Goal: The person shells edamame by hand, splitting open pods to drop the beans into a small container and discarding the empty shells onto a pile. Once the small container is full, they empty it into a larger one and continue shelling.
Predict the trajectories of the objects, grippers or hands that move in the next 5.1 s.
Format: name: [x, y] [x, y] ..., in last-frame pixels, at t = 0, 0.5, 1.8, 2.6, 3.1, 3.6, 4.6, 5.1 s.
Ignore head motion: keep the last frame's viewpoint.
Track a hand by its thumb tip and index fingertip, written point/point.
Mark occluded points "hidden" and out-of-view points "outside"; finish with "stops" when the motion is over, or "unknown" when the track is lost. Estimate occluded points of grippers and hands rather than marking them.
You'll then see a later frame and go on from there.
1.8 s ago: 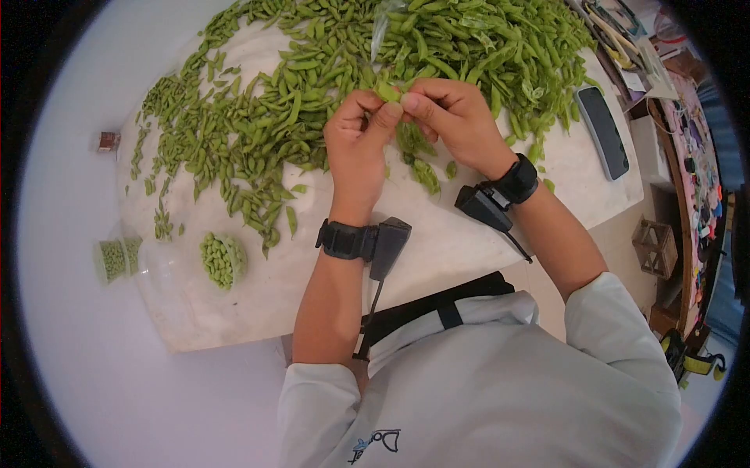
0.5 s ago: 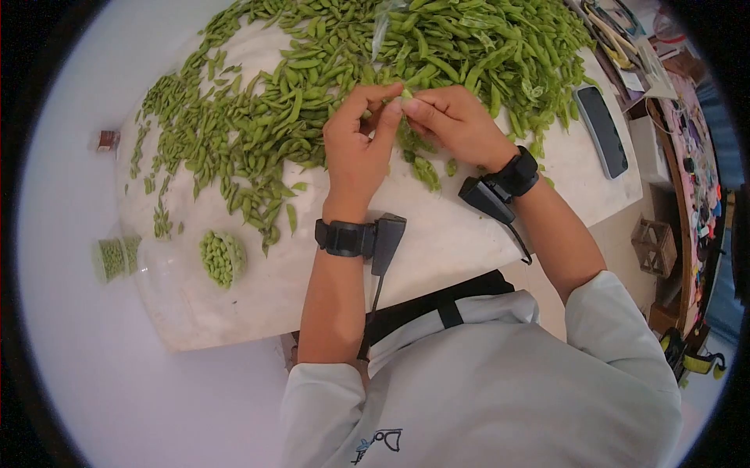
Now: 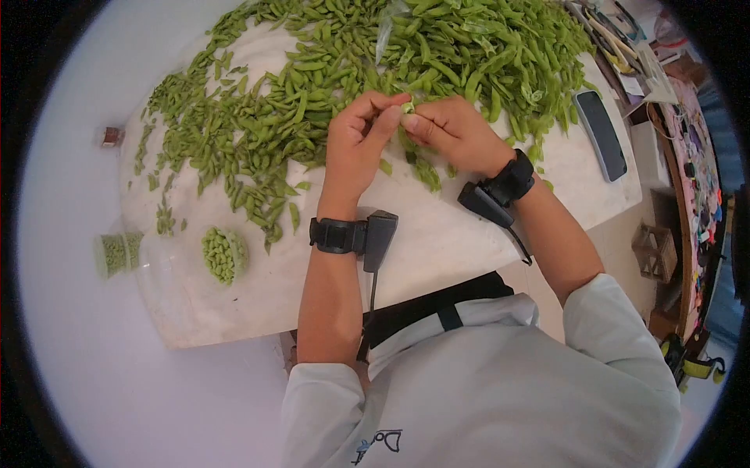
green edamame pod: [408, 108] [402, 108] [385, 144] hidden hidden hidden hidden hidden
left hand: [400, 109]/[404, 103] [392, 103]/[395, 98] [382, 150]/[363, 116] [307, 185]/[309, 163] [175, 259]/[181, 241] [218, 261]/[216, 253] [313, 70]/[305, 57] [390, 93]/[390, 68]
right hand: [407, 123]/[421, 139] [400, 130]/[405, 133] [401, 146]/[385, 143] [407, 105]/[405, 94] [399, 115]/[394, 113] [397, 116]/[394, 115] [419, 108]/[401, 103] [421, 85]/[408, 76]

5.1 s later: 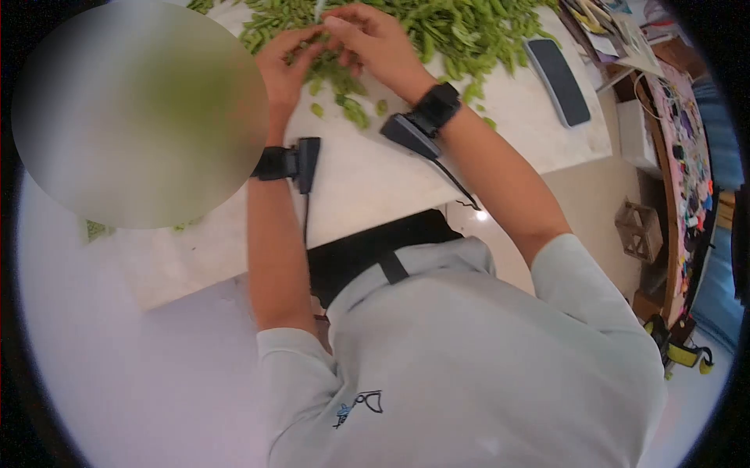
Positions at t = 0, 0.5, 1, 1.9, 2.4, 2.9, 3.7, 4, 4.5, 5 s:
green edamame pod: [321, 39] [307, 48] [306, 49] [303, 55] [310, 41] [309, 45] [309, 46] stops
left hand: [313, 42]/[312, 21] [312, 56]/[309, 38] [304, 56]/[306, 54] [296, 53]/[292, 61] [304, 51]/[308, 45] [303, 54]/[307, 51] stops
right hand: [329, 28]/[325, 25] [318, 45]/[316, 45] [319, 50]/[316, 50] [312, 58]/[312, 58] [322, 39]/[321, 49] [320, 42]/[321, 51] [320, 46]/[318, 50] [316, 52]/[317, 51] stops

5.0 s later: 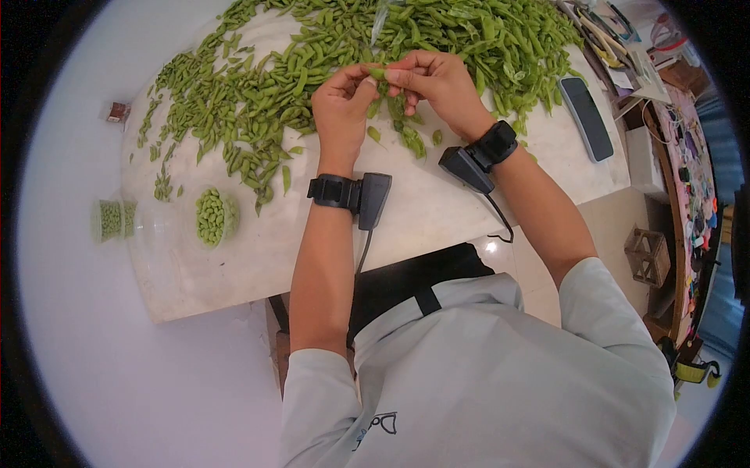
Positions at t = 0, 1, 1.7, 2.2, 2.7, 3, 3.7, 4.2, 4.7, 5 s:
left hand: [372, 79]/[375, 70] [373, 71]/[375, 69] [373, 73]/[377, 73] [373, 78]/[377, 77] [377, 79]/[378, 77] [378, 73]/[383, 72] [374, 74]/[376, 74] [387, 83]/[378, 68] [383, 75]/[380, 72] [375, 71]/[373, 70]
right hand: [391, 75]/[387, 77] [395, 63]/[394, 76] [397, 64]/[397, 81] [395, 69]/[400, 86] [402, 64]/[400, 84] [403, 62]/[400, 81] [396, 66]/[402, 96] [399, 65]/[407, 85] [399, 66]/[410, 91] [397, 65]/[406, 93]

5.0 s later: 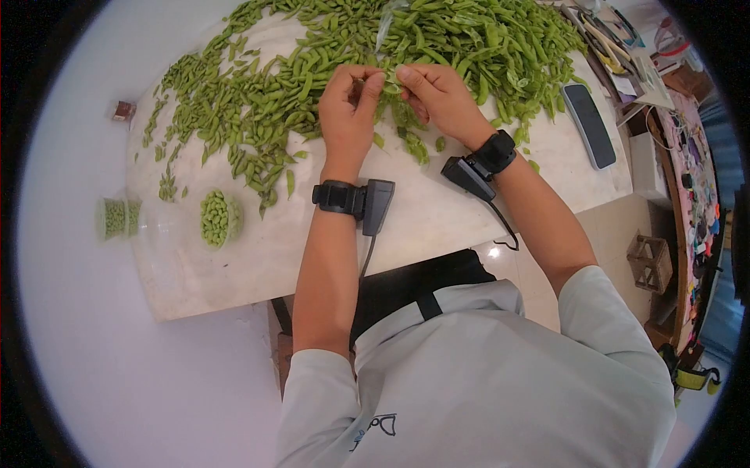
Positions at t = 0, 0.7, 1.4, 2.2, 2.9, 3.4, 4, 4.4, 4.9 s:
left hand: [379, 77]/[377, 77] [386, 80]/[376, 78] [391, 83]/[373, 79] [396, 86]/[389, 77] [397, 87]/[394, 82] [387, 89]/[386, 90] [239, 120]/[259, 133] [185, 212]/[190, 211] [203, 217]/[206, 207]
right hand: [401, 72]/[410, 100] [398, 73]/[407, 95] [399, 68]/[410, 90] [403, 69]/[400, 77] [401, 71]/[401, 88] [397, 77]/[402, 96] [394, 76]/[409, 98] stops

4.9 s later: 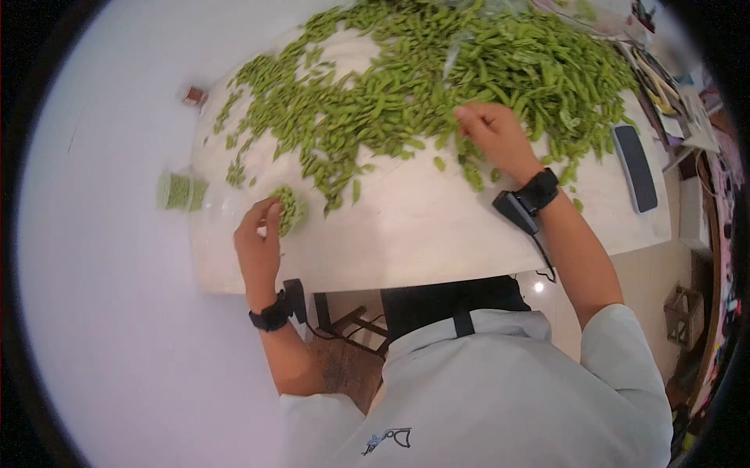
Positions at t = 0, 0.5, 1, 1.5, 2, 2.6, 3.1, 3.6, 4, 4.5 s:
green edamame pod: hidden hidden [386, 75] [465, 87] [453, 97] stops
left hand: [273, 208]/[276, 199] [385, 74]/[385, 67] [388, 83]/[393, 65] [461, 85]/[459, 67] [442, 103]/[445, 98] [447, 107]/[451, 104] [445, 109]/[448, 108] [445, 108]/[448, 113] [445, 109]/[447, 114] [443, 101]/[451, 99]
right hand: [460, 113]/[469, 130] [466, 104]/[455, 100] [466, 107]/[460, 106] [480, 92]/[465, 97] [464, 104]/[457, 104] [463, 106]/[457, 107] [460, 111]/[457, 114] [460, 111]/[457, 119] [463, 106]/[461, 125] [466, 104]/[458, 119]

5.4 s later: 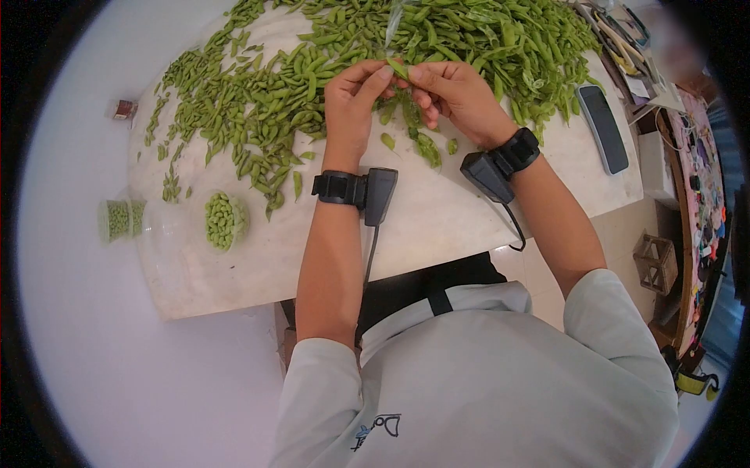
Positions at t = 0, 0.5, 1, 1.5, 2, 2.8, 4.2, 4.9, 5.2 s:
left hand: [384, 71]/[392, 66] [382, 74]/[390, 70] [396, 73]/[401, 73] [384, 71]/[392, 67] [393, 76]/[396, 63] [400, 75]/[401, 60] [394, 71]/[397, 74] [400, 74]/[383, 49] [404, 79]/[392, 61]
right hand: [415, 71]/[409, 91] [410, 73]/[404, 96] [417, 66]/[410, 94] [415, 68]/[410, 92] [413, 70]/[413, 89] [421, 64]/[419, 86] [405, 84]/[415, 98] [419, 68]/[423, 88] [418, 69]/[421, 86]

